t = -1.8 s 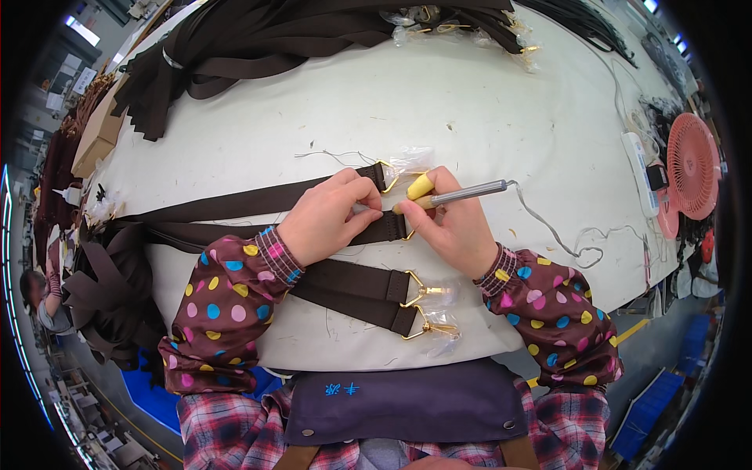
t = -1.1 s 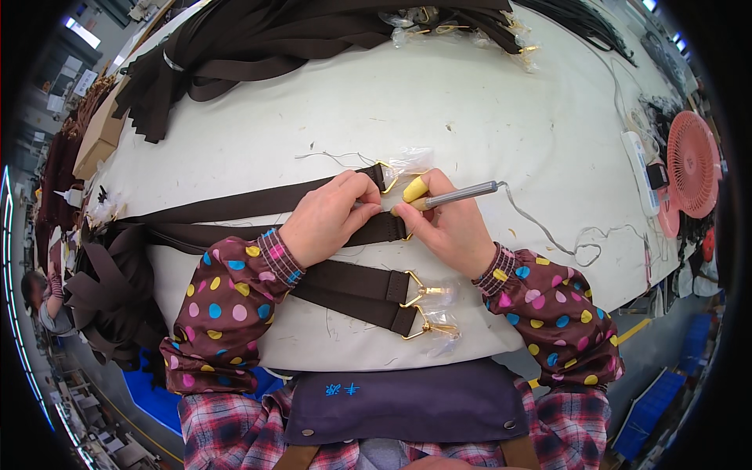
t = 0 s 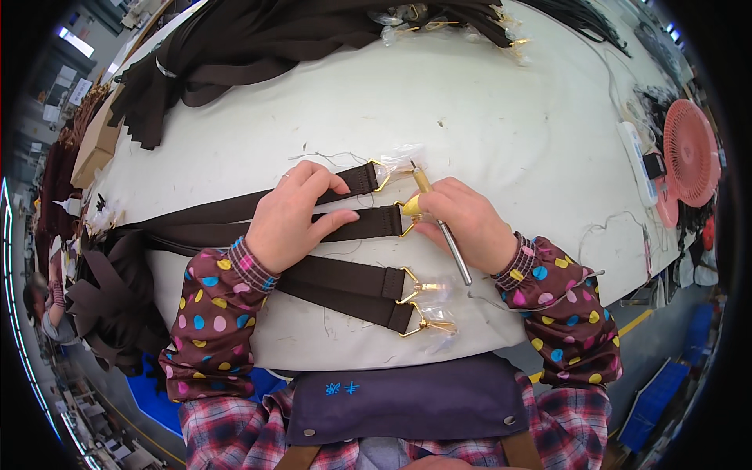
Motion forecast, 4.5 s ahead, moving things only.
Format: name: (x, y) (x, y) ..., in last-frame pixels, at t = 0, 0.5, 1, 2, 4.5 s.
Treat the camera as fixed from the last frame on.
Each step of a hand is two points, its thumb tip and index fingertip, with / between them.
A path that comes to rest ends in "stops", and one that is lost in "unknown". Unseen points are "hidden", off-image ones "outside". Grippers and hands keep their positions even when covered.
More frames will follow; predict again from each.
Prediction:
corded heat pen with silver handle: (443, 226) (454, 225) (465, 222) (478, 216) (473, 200)
dark brown strap with gold clasp: (364, 223) (351, 225) (360, 225) (391, 214) (398, 212)
left hand: (350, 218)/(340, 194) (315, 240)/(318, 214) (328, 247)/(331, 241) (388, 235)/(381, 219) unknown
right hand: (421, 229)/(418, 208) (429, 222)/(428, 208) (442, 219)/(441, 205) (423, 214)/(427, 199) (425, 214)/(438, 203)

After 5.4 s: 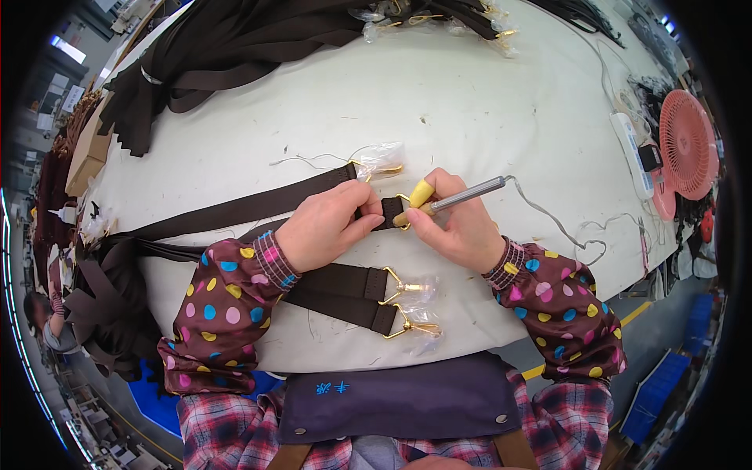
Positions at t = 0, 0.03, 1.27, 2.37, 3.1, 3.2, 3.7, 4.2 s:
corded heat pen with silver handle: (457, 199) (457, 199) (460, 187) (459, 187) (454, 189) (454, 189) (465, 189) (451, 215)
dark brown strap with gold clasp: (385, 211) (385, 212) (382, 218) (380, 218) (382, 218) (381, 218) (375, 216) (369, 220)
left hand: (375, 222)/(368, 215) (375, 222)/(368, 215) (380, 200)/(373, 195) (380, 200)/(371, 197) unknown
right hand: (406, 215)/(421, 204) (406, 216)/(421, 205) (413, 195)/(426, 187) (412, 193)/(425, 187) (408, 199)/(420, 189) (408, 199)/(419, 189) (414, 193)/(422, 184) (426, 214)/(429, 200)

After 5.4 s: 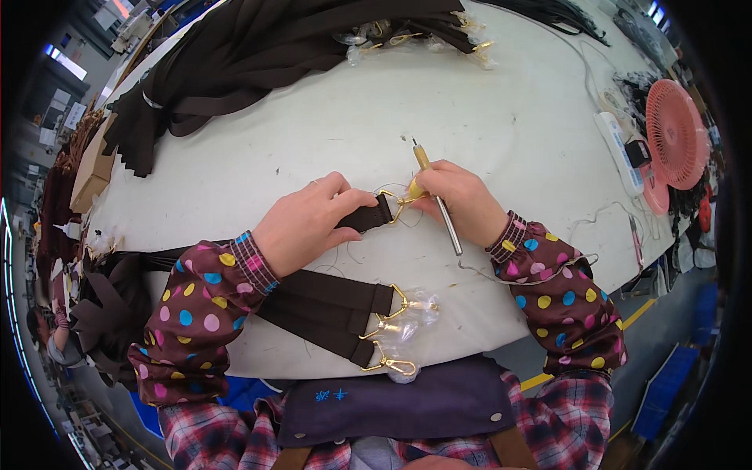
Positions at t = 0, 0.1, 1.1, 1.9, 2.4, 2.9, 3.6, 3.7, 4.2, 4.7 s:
corded heat pen with silver handle: (439, 201) (439, 201) (442, 185) (438, 186) (439, 186) (436, 188) (441, 182) stops
left hand: (352, 238)/(368, 203) (361, 240)/(375, 209) (368, 224)/(363, 215) (368, 223)/(362, 214) (362, 232)/(360, 217) (363, 222)/(358, 215) (358, 194)/(352, 194) (359, 193)/(354, 194) (359, 192)/(356, 192) (357, 200)/(351, 191)
right hand: (416, 204)/(418, 190) (416, 204)/(416, 189) (393, 211)/(406, 201) (392, 211)/(406, 202) (390, 213)/(404, 202) (387, 215)/(402, 204) (388, 200)/(404, 192) stops

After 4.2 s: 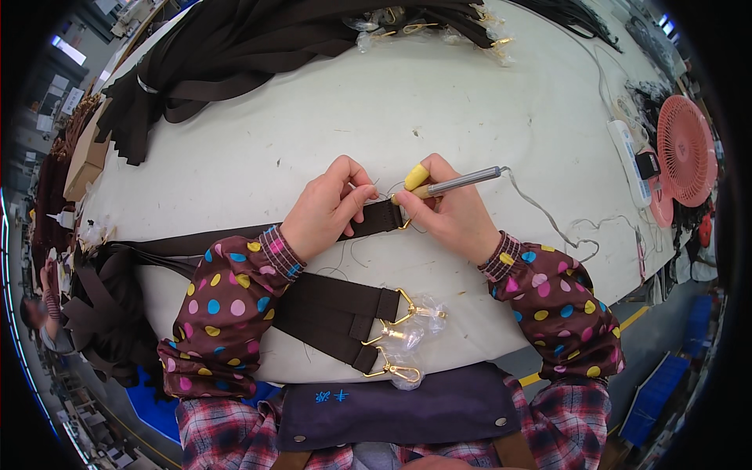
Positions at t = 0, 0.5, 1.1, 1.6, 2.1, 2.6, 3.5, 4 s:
corded heat pen with silver handle: (450, 184) (453, 183) (446, 185) (444, 186) (450, 201) (445, 207) (459, 187) (451, 197)
left hand: (369, 188)/(365, 187) (366, 196)/(360, 187) (367, 201)/(360, 195) (367, 199)/(361, 193) (341, 227)/(326, 203) (345, 244)/(343, 219) (376, 234)/(370, 217) (366, 213)/(363, 210)
right hand: (400, 198)/(415, 188) (399, 195)/(416, 189) (395, 200)/(412, 189) (395, 200)/(411, 190) (421, 207)/(425, 183) (422, 210)/(417, 186) (406, 206)/(418, 199) (397, 215)/(413, 206)

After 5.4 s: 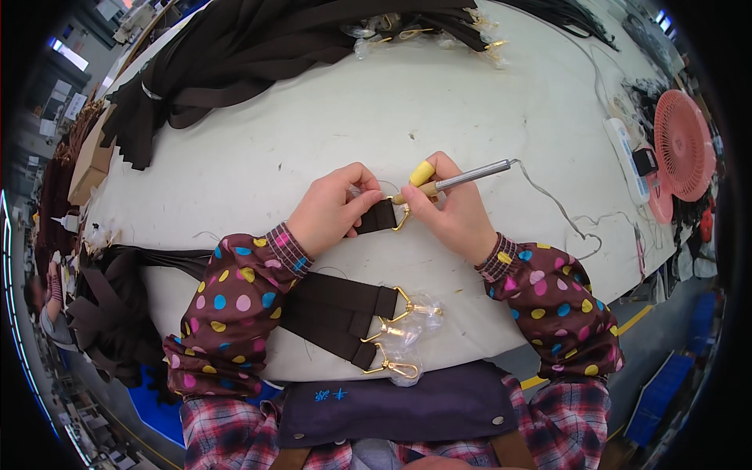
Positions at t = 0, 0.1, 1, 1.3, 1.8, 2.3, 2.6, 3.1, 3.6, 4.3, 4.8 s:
corded heat pen with silver handle: (457, 180) (452, 181) (447, 182) (452, 188) (447, 190) (449, 188) (450, 186) (440, 187) (437, 187) (461, 179) (464, 167)
left hand: (380, 195)/(372, 196) (375, 187)/(369, 191) (369, 191)/(363, 189) (368, 225)/(375, 210) (372, 218)/(374, 212) unknown
right hand: (404, 191)/(418, 187) (400, 193)/(415, 188) (397, 195)/(413, 188) (400, 208)/(412, 201) (400, 208)/(412, 203) unknown

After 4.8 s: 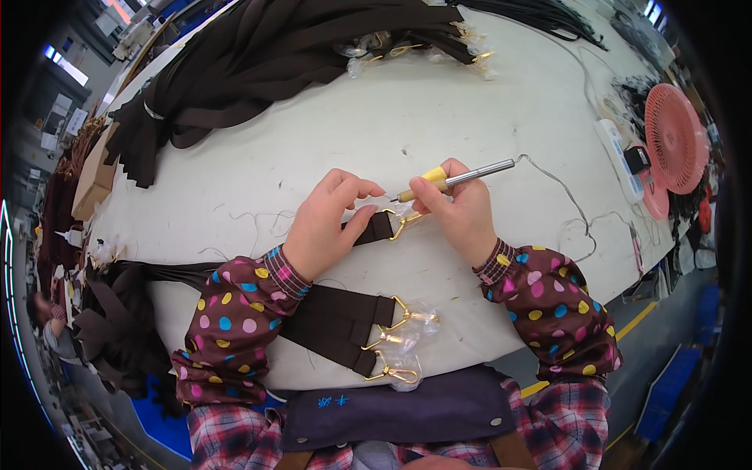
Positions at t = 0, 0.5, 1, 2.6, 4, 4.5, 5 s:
corded heat pen with silver handle: (455, 180) (456, 177) (456, 173) (445, 217) (494, 182) (480, 177) (494, 168)
dark brown strap with gold clasp: (338, 301) (338, 301) (338, 301) (338, 301) (243, 253) (62, 286) hidden
dark brown strap with gold clasp: (374, 230) (373, 230) (373, 229) (361, 231) (250, 236) (61, 284) hidden
dark brown strap with gold clasp: (325, 321) (325, 321) (325, 321) (325, 321) (236, 275) (61, 292) hidden
dark brown strap with gold clasp: (320, 341) (320, 341) (320, 341) (320, 341) (231, 295) (62, 295) hidden
left hand: (371, 209)/(377, 191) (351, 211)/(372, 205) (366, 208)/(374, 190) (367, 234)/(361, 211) (235, 245)/(226, 223) (63, 274)/(47, 274) (291, 249)/(296, 255)
right hand: (412, 182)/(425, 188) (415, 175)/(426, 185) (419, 171)/(423, 181) (416, 206)/(418, 190) (464, 170)/(460, 165) (465, 161)/(446, 153) (504, 138)/(451, 137)

